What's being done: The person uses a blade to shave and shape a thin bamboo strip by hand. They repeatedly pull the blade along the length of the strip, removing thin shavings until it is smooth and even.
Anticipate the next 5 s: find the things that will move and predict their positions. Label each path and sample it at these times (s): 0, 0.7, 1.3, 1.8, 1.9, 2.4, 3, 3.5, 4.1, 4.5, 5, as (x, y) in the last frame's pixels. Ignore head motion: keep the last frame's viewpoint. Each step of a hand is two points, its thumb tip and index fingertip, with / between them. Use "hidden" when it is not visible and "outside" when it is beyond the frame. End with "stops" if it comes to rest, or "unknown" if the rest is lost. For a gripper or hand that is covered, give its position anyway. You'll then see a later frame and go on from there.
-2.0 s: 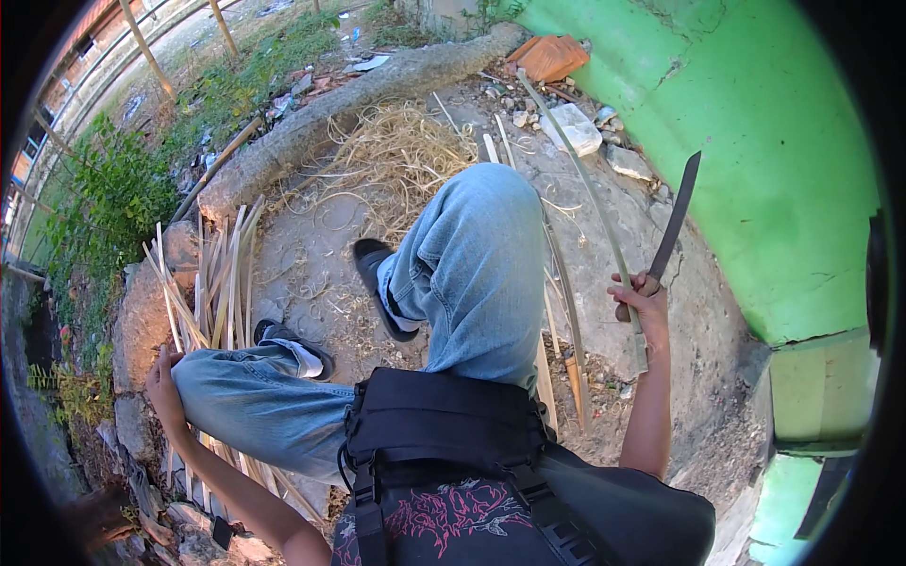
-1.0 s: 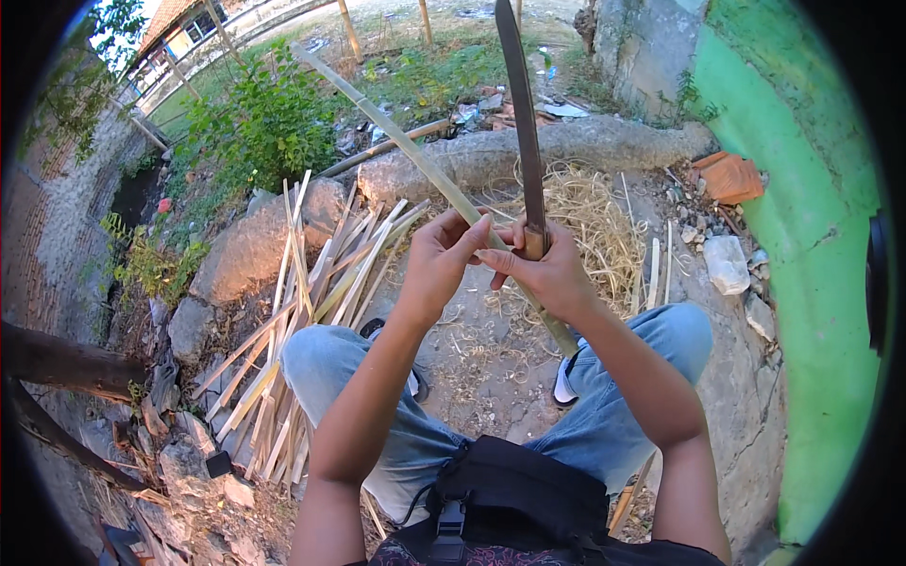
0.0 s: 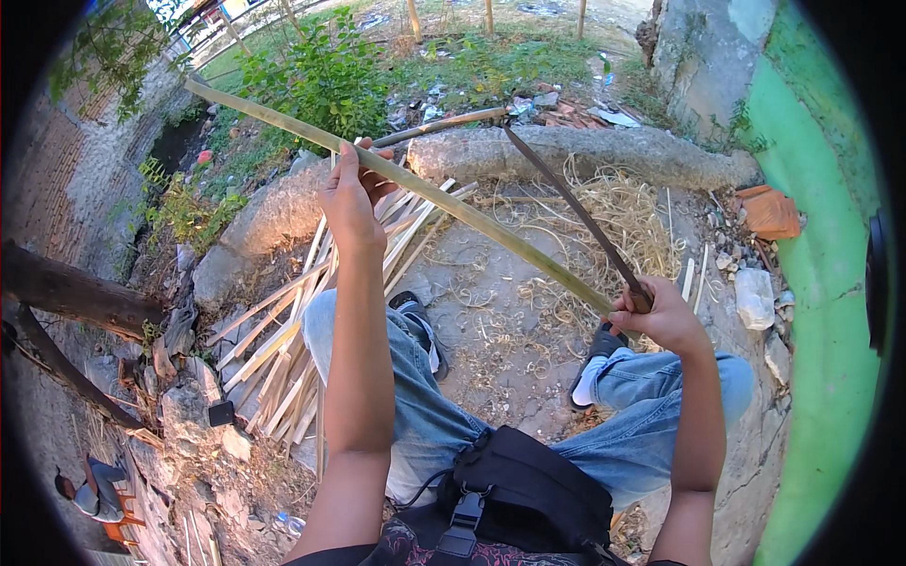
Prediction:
long dark machete blade: (580, 212) (608, 199) (607, 207) (630, 179) (629, 178) (624, 202) (672, 243) (685, 226) (563, 207) (578, 207) (544, 260)
thin green-backed bamboo strip: (406, 180) (435, 204) (407, 172) (507, 199) (519, 201) (478, 187) (506, 296) (558, 292) (530, 314) (501, 307) (493, 332)
left hand: (348, 141)/(373, 138) (327, 151)/(351, 153) (390, 154)/(404, 161) (514, 224)/(507, 226) (519, 230)/(511, 233) (502, 207)/(506, 210) (554, 296)/(567, 270) (595, 328)/(595, 304) (547, 286)/(552, 288) (515, 282)/(526, 299) (503, 313)/(512, 327)
right hand: (615, 319)/(634, 302) (624, 320)/(645, 296) (615, 296)/(630, 284) (612, 267)/(629, 273) (610, 263)/(623, 268) (606, 258)/(612, 278) (624, 235)/(639, 245) (625, 241)/(638, 258) (526, 322)/(529, 314) (577, 292)/(582, 300) (571, 321)/(571, 280)

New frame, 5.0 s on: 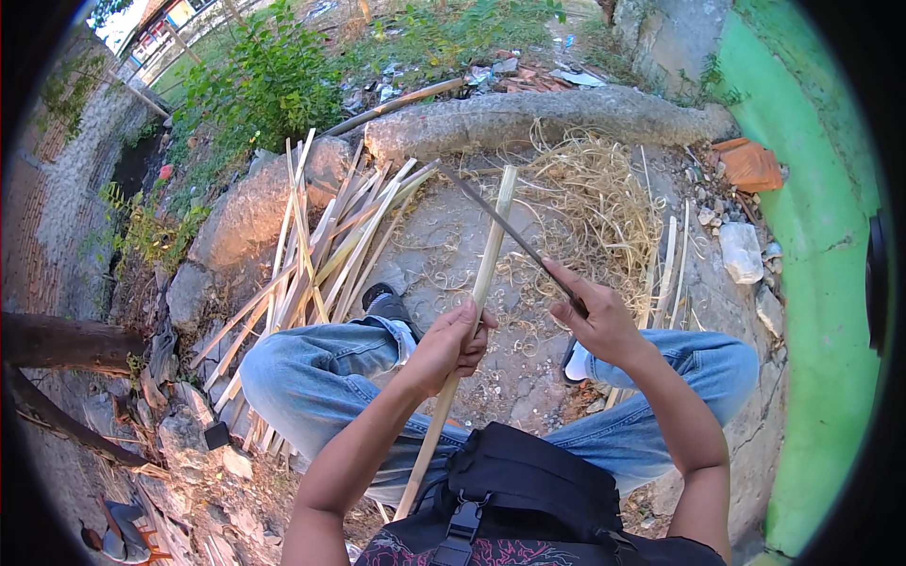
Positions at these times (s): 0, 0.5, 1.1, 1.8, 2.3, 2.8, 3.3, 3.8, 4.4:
long dark machete blade: (518, 241) (472, 278) (565, 210) (461, 296) (509, 253) (473, 279) (537, 237) (504, 261) (486, 291)
thin green-backed bamboo strip: (470, 325) (470, 342) (470, 358) (467, 363) (447, 385) (441, 378) (450, 360) (466, 357) (462, 361)
left hand: (479, 304)/(491, 318) (475, 297)/(485, 333) (476, 321)/(476, 352) (481, 319)/(487, 345) (476, 325)/(482, 350) (475, 311)/(476, 334) (464, 303)/(479, 322) (487, 312)/(491, 330) (488, 318)/(485, 332)
right hand: (554, 304)/(550, 259) (536, 323)/(519, 291) (579, 255)/(572, 236) (523, 328)/(506, 303) (547, 280)/(539, 263) (518, 309)/(507, 282) (547, 273)/(563, 268) (539, 300)/(557, 300) (544, 307)/(549, 302)

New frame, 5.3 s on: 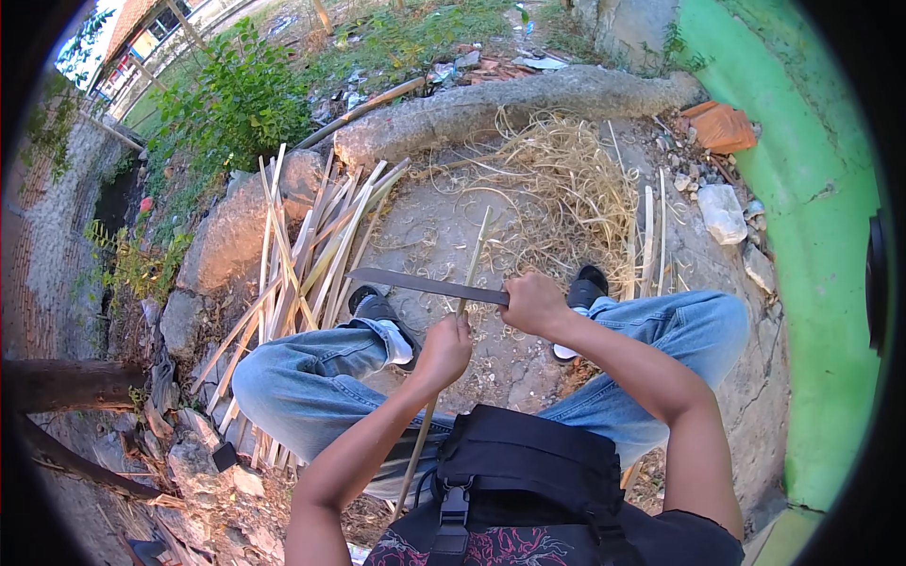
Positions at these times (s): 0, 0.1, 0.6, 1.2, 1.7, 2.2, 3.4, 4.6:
long dark machete blade: (443, 287) (495, 238) (498, 229) (460, 240) (466, 267) (558, 185) (544, 202) (518, 175)
thin green-backed bamboo strip: (444, 354) (443, 370) (436, 375) (442, 346) (432, 362) (427, 349) (438, 352) (464, 338)
left hand: (465, 313)/(461, 327) (468, 319)/(465, 335) (464, 325)/(458, 339) (458, 303)/(451, 315) (458, 305)/(445, 315) (442, 295)/(443, 309) (448, 294)/(455, 317) (482, 298)/(495, 315)
right hand: (511, 296)/(518, 293) (533, 276)/(540, 276) (544, 263)/(549, 261) (515, 275)/(525, 277) (527, 281)/(534, 277) (574, 236)/(580, 247) (559, 251)/(565, 259) (525, 236)/(535, 256)

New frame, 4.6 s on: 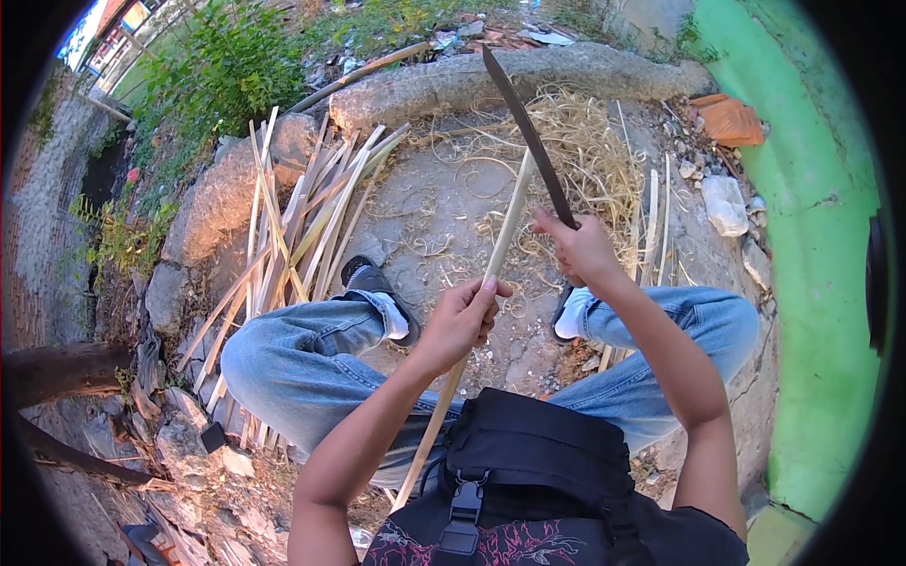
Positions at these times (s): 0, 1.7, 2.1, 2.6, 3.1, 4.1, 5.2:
long dark machete blade: (535, 146) (531, 189) (548, 187) (470, 251) (556, 194) (520, 207) (457, 248)
thin green-backed bamboo strip: (471, 318) (476, 332) (469, 317) (467, 309) (469, 320) (461, 308) (450, 313)
left hand: (493, 276)/(504, 294) (480, 332)/(470, 336) (481, 298)/(470, 312) (487, 320)/(468, 327) (482, 305)/(471, 335) (467, 297)/(478, 311) (459, 290)/(465, 314)
right hand: (539, 212)/(547, 234) (561, 243)/(568, 250) (556, 237)/(561, 249) (521, 280)/(527, 283) (558, 230)/(563, 236) (537, 246)/(545, 253) (519, 278)/(527, 276)

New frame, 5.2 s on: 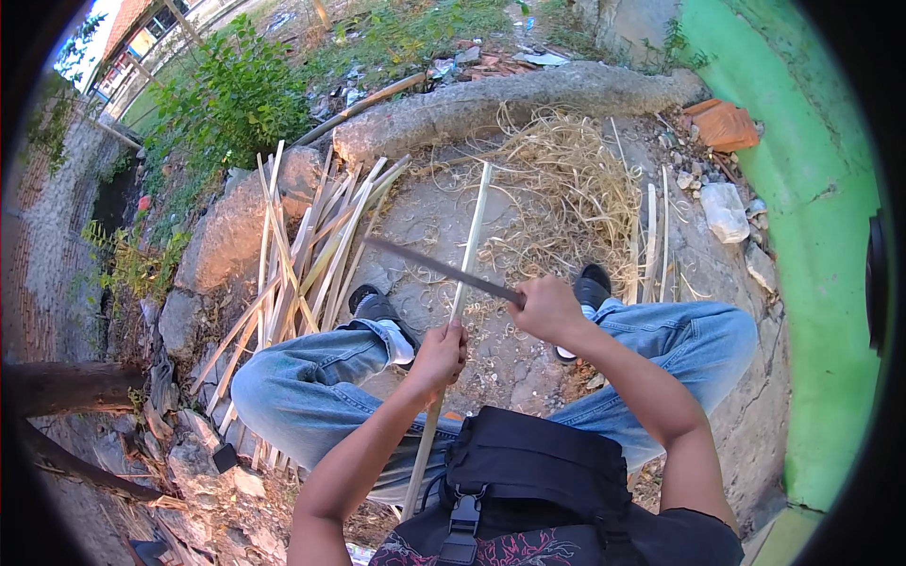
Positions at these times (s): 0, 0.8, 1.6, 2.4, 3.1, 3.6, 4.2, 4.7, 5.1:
long dark machete blade: (456, 273) (457, 280) (485, 216) (481, 248) (565, 199) (489, 214) (580, 196) (586, 213) (520, 214)
left hand: (458, 313)/(464, 336) (460, 321)/(461, 344) (465, 320)/(476, 345) (464, 326)/(457, 341) (461, 334)/(454, 348) (454, 316)/(459, 338) (458, 316)/(470, 337) (471, 325)/(470, 353) (449, 308)/(459, 334)
right hand: (516, 300)/(524, 297) (518, 302)/(525, 299) (537, 261)/(548, 269) (538, 279)/(548, 274) (583, 243)/(591, 245) (534, 262)/(546, 265) (588, 227)/(593, 235) (595, 240)/(602, 248) (536, 251)/(542, 257)

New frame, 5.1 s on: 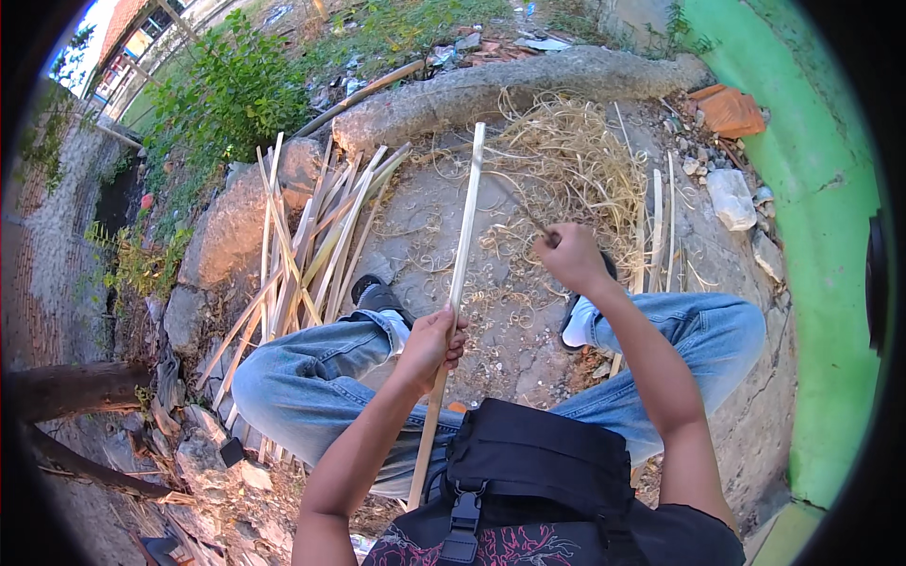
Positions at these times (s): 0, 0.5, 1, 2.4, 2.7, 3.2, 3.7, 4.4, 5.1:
long dark machete blade: (521, 202) (432, 301) (577, 164) (455, 253) (464, 261) (552, 199) (535, 187) (449, 257) (574, 200)
thin green-backed bamboo strip: (453, 314) (456, 324) (452, 326) (457, 314) (460, 326) (456, 321) (455, 350) (451, 313) (460, 345)
left hand: (450, 299)/(460, 325) (459, 302)/(458, 332) (452, 299)/(455, 326) (455, 298)/(473, 321) (465, 316)/(467, 330) (457, 309)/(463, 325) (464, 322)/(468, 346) (446, 298)/(458, 322) (463, 317)/(466, 347)
right hand: (538, 240)/(545, 246) (503, 313)/(512, 311) (585, 223)/(590, 237) (515, 288)/(527, 291) (518, 299)/(526, 296) (568, 226)/(578, 234) (569, 241)/(577, 240) (509, 292)/(521, 294) (587, 232)/(594, 237)

